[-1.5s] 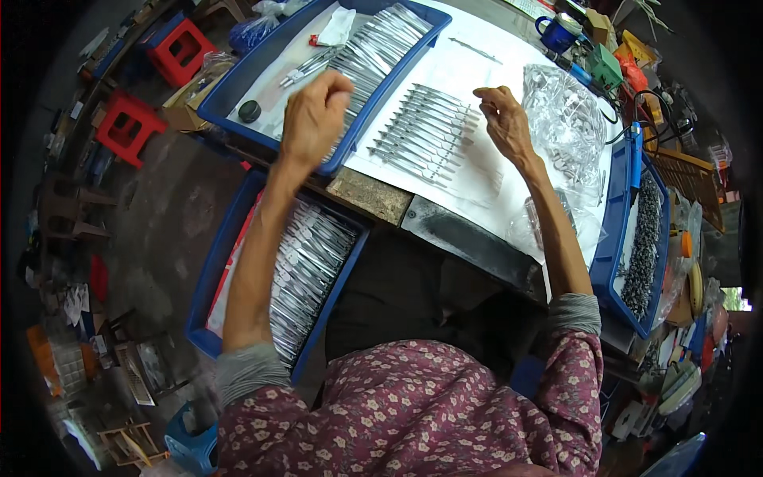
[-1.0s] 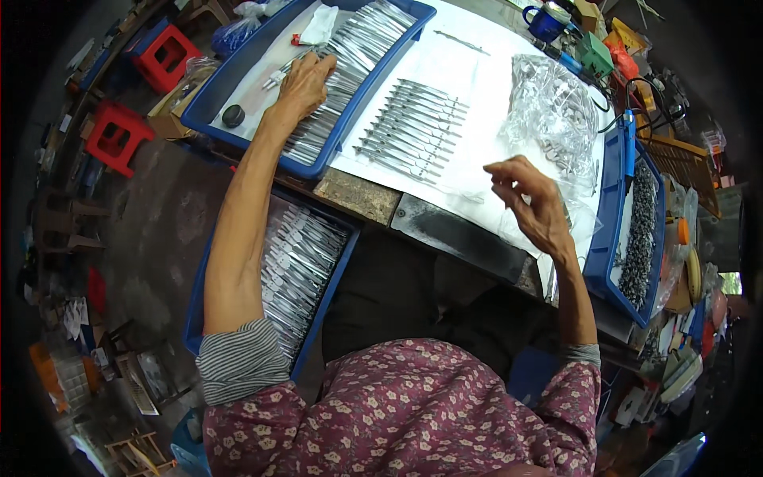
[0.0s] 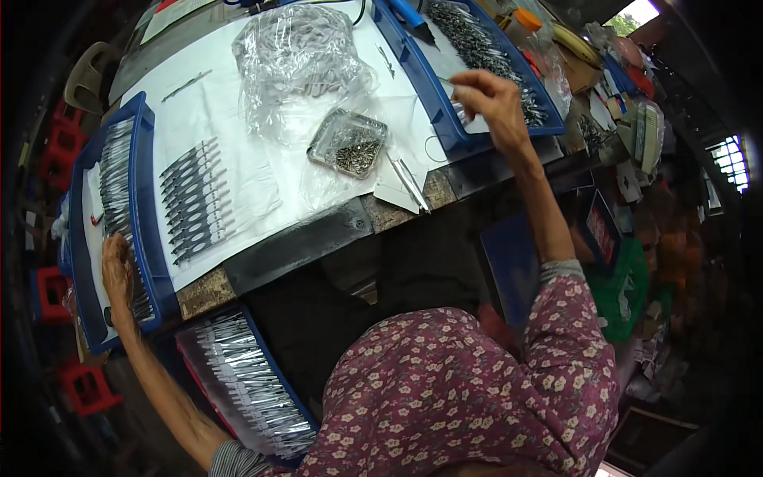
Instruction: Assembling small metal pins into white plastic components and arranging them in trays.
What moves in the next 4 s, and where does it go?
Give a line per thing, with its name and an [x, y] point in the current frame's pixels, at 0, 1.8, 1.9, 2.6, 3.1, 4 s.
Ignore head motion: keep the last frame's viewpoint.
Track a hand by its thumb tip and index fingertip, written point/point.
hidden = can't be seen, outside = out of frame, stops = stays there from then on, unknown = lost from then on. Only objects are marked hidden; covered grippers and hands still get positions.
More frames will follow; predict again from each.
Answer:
pointed metal compass leg: hidden [322, 281] [324, 282] [339, 300] [341, 302] [339, 319]
metal compass leg with clamp: hidden [333, 266] [333, 267] [346, 294] [347, 298] [346, 316]
left hand: [123, 255]/[121, 235] [311, 265]/[307, 255] [310, 266]/[308, 258] [328, 273]/[327, 276] [331, 273]/[330, 277] [341, 284]/[334, 287]
right hand: [456, 93]/[448, 85] [331, 274]/[326, 263] [332, 275]/[327, 264] [341, 293]/[326, 254] [339, 292]/[325, 257] [344, 270]/[327, 263]

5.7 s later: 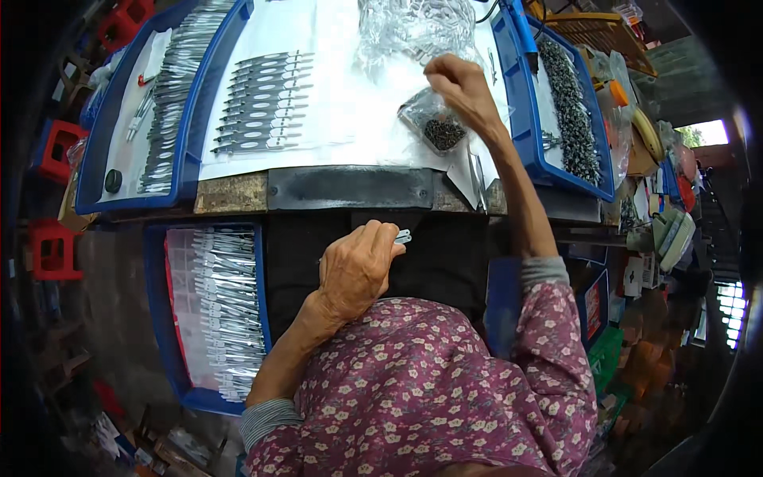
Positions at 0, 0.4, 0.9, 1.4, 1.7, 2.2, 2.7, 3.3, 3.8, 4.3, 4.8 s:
pointed metal compass leg: [402, 234] [399, 231] [401, 235] [393, 224] [382, 217] [376, 218] [376, 227] [381, 281] hidden hidden hidden
metal compass leg with clamp: [404, 240] [402, 237] [404, 240] [396, 230] [384, 222] [380, 222] [378, 231] [383, 285] hidden hidden hidden
white plastic compass head: hidden hidden hidden [434, 68] [416, 155] [401, 211] [402, 223] [398, 280] [404, 320] stops
left hand: [402, 246]/[391, 239] [397, 244]/[387, 233] [398, 246]/[391, 237] [395, 237]/[384, 226] [381, 227]/[375, 218] [377, 226]/[373, 220] [377, 235]/[371, 227] [382, 286]/[380, 278] [398, 327]/[392, 316] [402, 331]/[393, 321] [397, 333]/[394, 324]
right hand: [435, 80]/[429, 79] [432, 58]/[428, 57] [438, 64]/[427, 56] [429, 78]/[424, 65] [418, 163]/[401, 141] [413, 206]/[400, 201] [412, 220]/[399, 214] [406, 285]/[397, 275] [410, 328]/[408, 316] [412, 331]/[408, 321] [417, 332]/[408, 323]

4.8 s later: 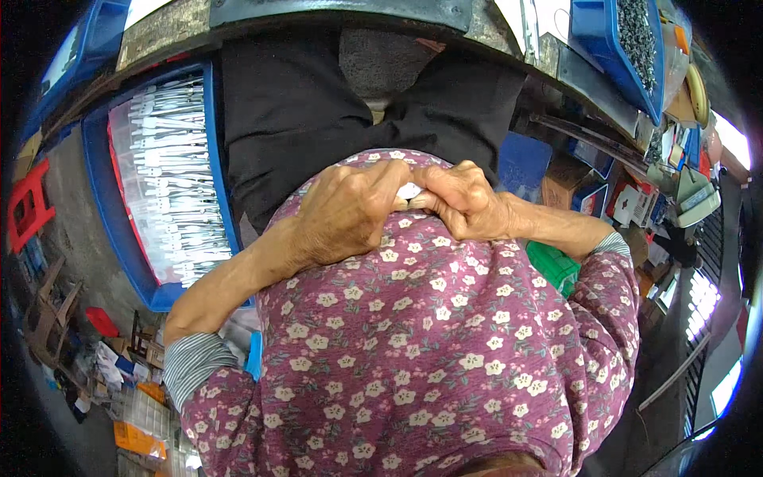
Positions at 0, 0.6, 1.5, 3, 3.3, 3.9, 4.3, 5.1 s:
pointed metal compass leg: hidden hidden hidden [402, 97] [398, 74] [394, 42] hidden hidden
white plastic compass head: [409, 191] [409, 182] [413, 175] [424, 95] [426, 70] [430, 27] outside outside
left hand: [394, 201]/[391, 187] [395, 189]/[388, 180] [395, 182]/[393, 172] [410, 108]/[404, 95] [414, 85]/[410, 68] [433, 45]/[422, 35] [432, 1]/[428, 6] outside
right hand: [421, 201]/[411, 188] [411, 195]/[410, 176] [414, 189]/[406, 165] outside outside outside outside outside

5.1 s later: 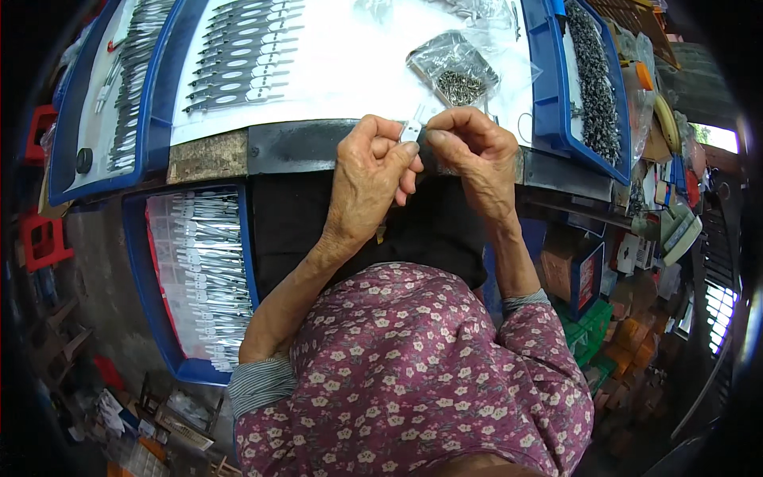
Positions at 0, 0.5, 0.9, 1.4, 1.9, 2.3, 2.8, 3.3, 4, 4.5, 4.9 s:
white plastic compass head: [412, 129] [412, 134] [421, 139] [436, 148] [424, 145] [429, 145] [423, 146] [421, 149] [422, 152] [425, 156] [422, 170]
small metal pin: hidden hidden hidden hidden hidden [452, 87] [444, 126] [429, 149] [429, 152] hidden hidden
left hand: [412, 144]/[406, 139] [416, 150]/[407, 147] [423, 154]/[415, 154] [433, 161]/[428, 164] [423, 158]/[418, 159] [427, 158]/[424, 158] [423, 159]/[418, 158] [422, 165]/[418, 161] [422, 161]/[418, 160] [425, 164]/[422, 164] [420, 179]/[417, 181]
right hand: [433, 135]/[430, 126] [427, 134]/[428, 124] [430, 138]/[437, 114] [450, 144]/[445, 120] [451, 92]/[452, 84] [457, 88]/[456, 83] [453, 130]/[453, 129] [439, 151]/[443, 149] [439, 155]/[441, 151] [436, 157]/[441, 159] [441, 156]/[426, 150]

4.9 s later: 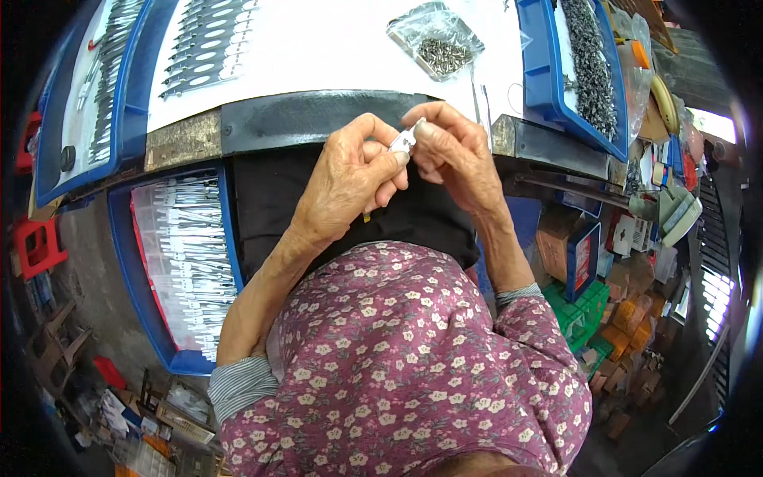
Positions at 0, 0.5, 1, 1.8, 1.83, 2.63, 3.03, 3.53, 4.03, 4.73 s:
pointed metal compass leg: hidden hidden [376, 189] [371, 190] [370, 190] [361, 194] [305, 112] [249, 31] outside outside
metal compass leg with clamp: hidden hidden [379, 193] [375, 193] [374, 193] [364, 198] [308, 117] [251, 35] outside outside
white plastic compass head: [404, 141] [400, 141] [402, 160] [399, 166] [398, 166] [391, 173] [364, 165] [294, 43] outside outside
left hand: [403, 150]/[399, 153] [401, 149]/[391, 160] [399, 152]/[395, 165] [392, 155]/[390, 171] [392, 156]/[390, 171] [383, 162]/[382, 167] [362, 164]/[358, 164] [281, 112]/[295, 68] [98, 74]/[103, 59] [96, 88]/[101, 75]
right hand: [424, 124]/[409, 120] [402, 136]/[395, 136] [411, 141]/[401, 143] [411, 143]/[401, 147] [413, 142]/[402, 146] [402, 149]/[396, 159] [369, 163]/[356, 150] [327, 118]/[293, 95] outside outside

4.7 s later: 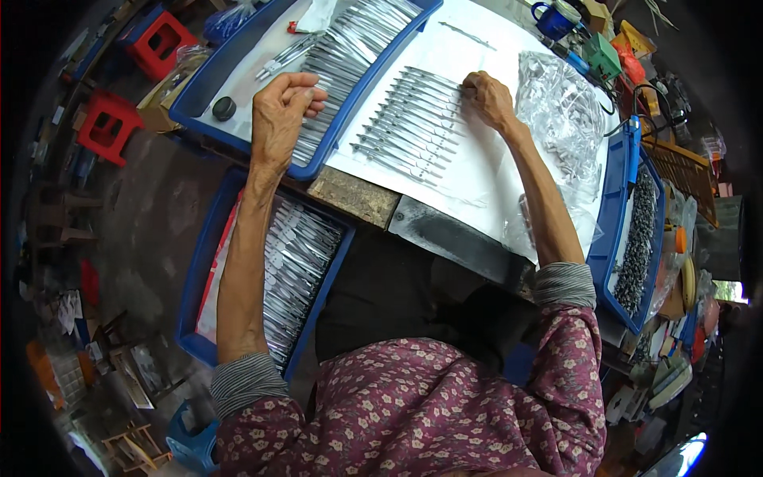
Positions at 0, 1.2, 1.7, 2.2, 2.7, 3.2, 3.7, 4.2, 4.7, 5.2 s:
pointed metal compass leg: hidden hidden [289, 95] [243, 56] [331, 139] [486, 233] [517, 262] [504, 281] [495, 288] [492, 291]
metal compass leg with clamp: hidden hidden hidden hidden hidden hidden [629, 250] [513, 281] [501, 289] [496, 291]
left hand: [310, 88]/[317, 80] [287, 103]/[285, 92] [273, 89]/[266, 87] [194, 65]/[205, 62] [304, 85]/[334, 84] [486, 221]/[492, 219] [515, 267]/[517, 258] [519, 258]/[515, 254] [514, 258]/[507, 257] [508, 260]/[503, 259]
right hand: [468, 91]/[467, 86] [525, 199]/[517, 182] [613, 240]/[613, 230] [607, 259]/[610, 246] [602, 262]/[605, 247] [609, 253]/[612, 246] [629, 251]/[629, 251] [511, 278]/[523, 251] [502, 277]/[514, 243] [505, 274]/[509, 244]

